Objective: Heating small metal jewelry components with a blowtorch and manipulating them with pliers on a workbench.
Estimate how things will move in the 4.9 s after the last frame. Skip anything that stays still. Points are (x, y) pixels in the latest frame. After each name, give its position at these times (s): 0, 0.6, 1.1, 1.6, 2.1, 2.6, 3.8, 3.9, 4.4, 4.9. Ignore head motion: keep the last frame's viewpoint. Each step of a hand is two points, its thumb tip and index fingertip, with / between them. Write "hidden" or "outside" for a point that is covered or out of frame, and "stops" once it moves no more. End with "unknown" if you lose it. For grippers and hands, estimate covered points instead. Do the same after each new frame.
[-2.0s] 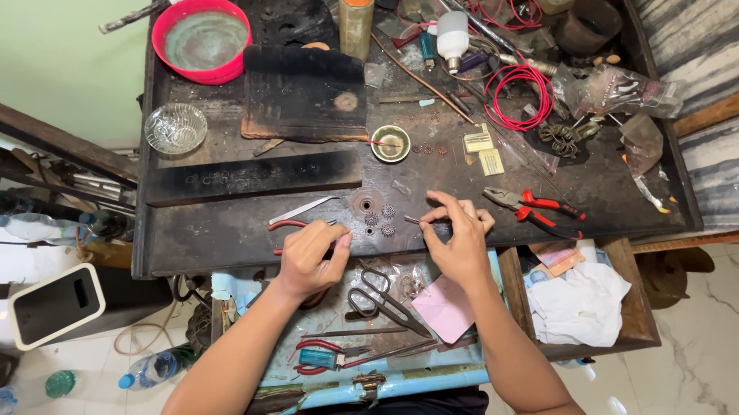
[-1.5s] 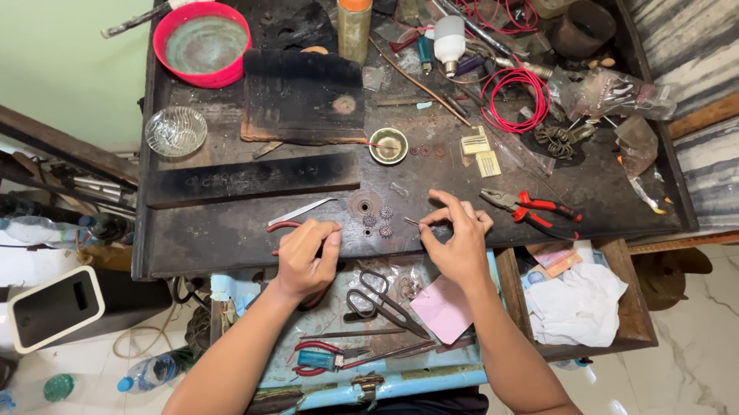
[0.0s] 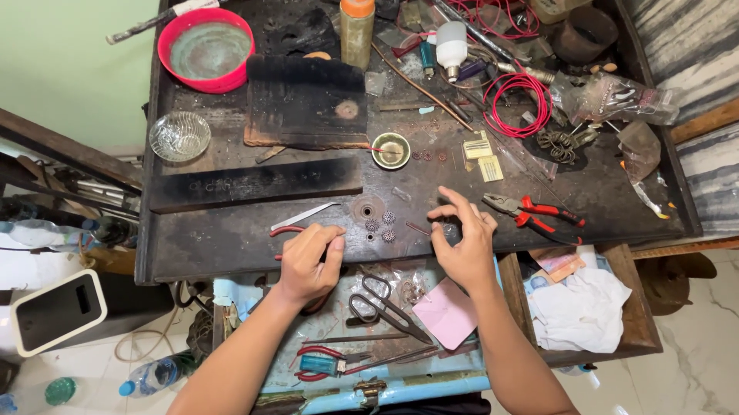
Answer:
small green cup: (390, 150) (390, 150) (390, 150) (396, 151) (383, 174) (346, 245) stops
squeeze bottle with orange cap: (357, 30) (357, 30) (357, 30) (357, 30) (357, 30) (357, 30) (313, 183) (296, 199) (306, 197) (296, 196)
left hand: (341, 238)/(347, 234) (343, 238)/(347, 234) (356, 222)/(356, 207) (405, 174)/(387, 135) (391, 200)/(369, 165) (351, 272)/(339, 220) (295, 205)/(319, 162) (290, 212)/(311, 188) (331, 220)/(334, 216) (323, 214)/(321, 210)
right hand: (436, 229)/(438, 192) (445, 228)/(445, 190) (440, 225)/(440, 215) (440, 225)/(444, 221) (445, 213)/(448, 215) (447, 214)/(443, 208) (444, 218)/(440, 212) stops

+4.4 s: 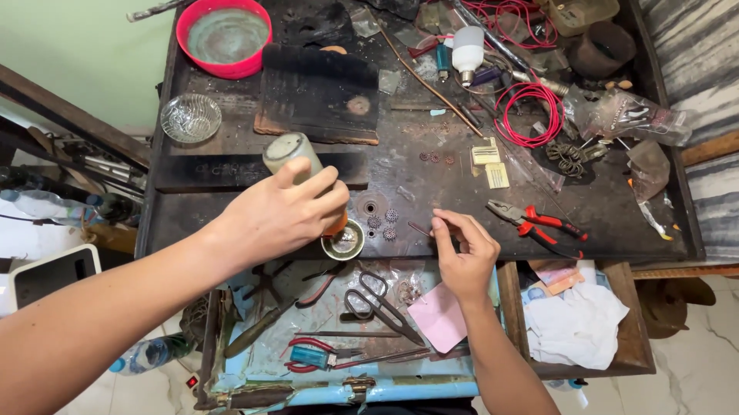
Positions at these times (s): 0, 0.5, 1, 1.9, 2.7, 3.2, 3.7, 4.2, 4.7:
squeeze bottle with orange cap: (306, 181) (296, 180) (304, 158) (382, 37) stops
small red-handled pliers: (296, 212) (296, 212) (296, 212) (296, 212) (290, 236) (256, 248) (286, 247) (246, 232) (289, 233)
tiny red applicator stick: (330, 237) (330, 237) (330, 237) (330, 237) (330, 237) (330, 237) (326, 239) (287, 224) (280, 230)
left hand: (329, 207)/(332, 203) (321, 200)/(320, 197) (305, 179)/(322, 158) (393, 38)/(359, 1) (289, 251)/(291, 223) (255, 265)/(247, 237) (307, 245)/(312, 234) (272, 237)/(274, 236) (312, 229)/(317, 222)
right hand: (437, 217)/(436, 214) (438, 217)/(437, 214) (442, 216)/(440, 211) (447, 212)/(446, 204) (445, 217)/(442, 212) (438, 219)/(436, 214) (430, 224)/(428, 219) (428, 226)/(423, 221) (388, 246)/(380, 243)

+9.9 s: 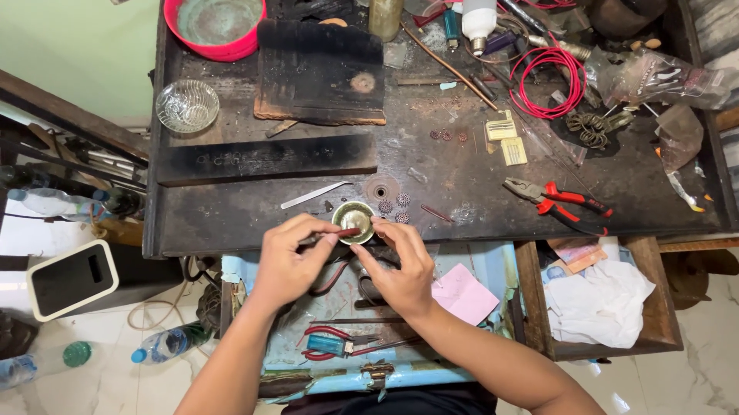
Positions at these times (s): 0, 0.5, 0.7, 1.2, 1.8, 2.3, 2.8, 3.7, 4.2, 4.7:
small green cup: (353, 222) (353, 222) (354, 222) (353, 221) (353, 220) (353, 220) (353, 220) (352, 223) (364, 216) (379, 221)
small red-handled pliers: (323, 236) (324, 236) (326, 236) (326, 233) (328, 231) (320, 231) (341, 320) (355, 339) stops
left hand: (332, 235)/(339, 231) (333, 234)/(341, 230) (336, 234)/(344, 230) (335, 231)/(345, 225) (337, 230)/(348, 223) (328, 230)/(336, 224) (360, 313)/(365, 310) (365, 242)/(343, 204) (380, 235)/(357, 193) (394, 240)/(371, 199)
right hand: (354, 242)/(376, 227) (355, 242)/(376, 225) (354, 242)/(375, 225) (354, 241)/(375, 226) (355, 242)/(374, 227) (367, 242)/(381, 230) (457, 208)/(454, 199) (458, 202)/(455, 198) (463, 201)/(460, 195) (462, 200)/(461, 193)

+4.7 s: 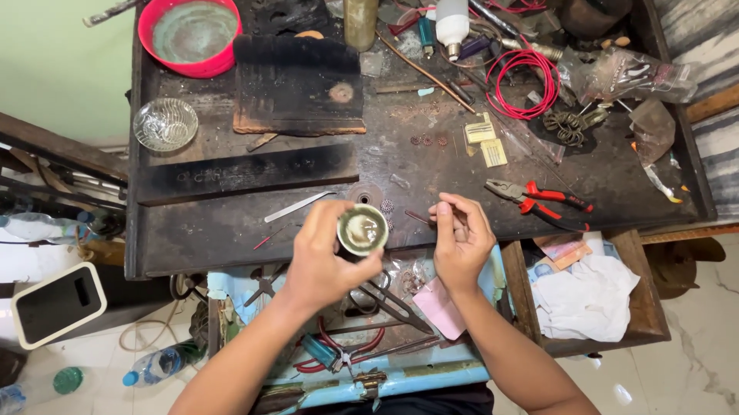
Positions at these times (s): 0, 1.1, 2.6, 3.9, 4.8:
small green cup: (363, 229) (349, 235) (350, 244) (342, 233) (338, 235)
left hand: (380, 247)/(354, 208) (367, 251)/(339, 215) (362, 266)/(339, 228) (363, 250)/(322, 224) (281, 249)/(262, 241)
right hand: (445, 203)/(444, 197) (441, 205)/(442, 196) (435, 208)/(437, 199) (423, 212)/(429, 203) (417, 217)/(422, 205)

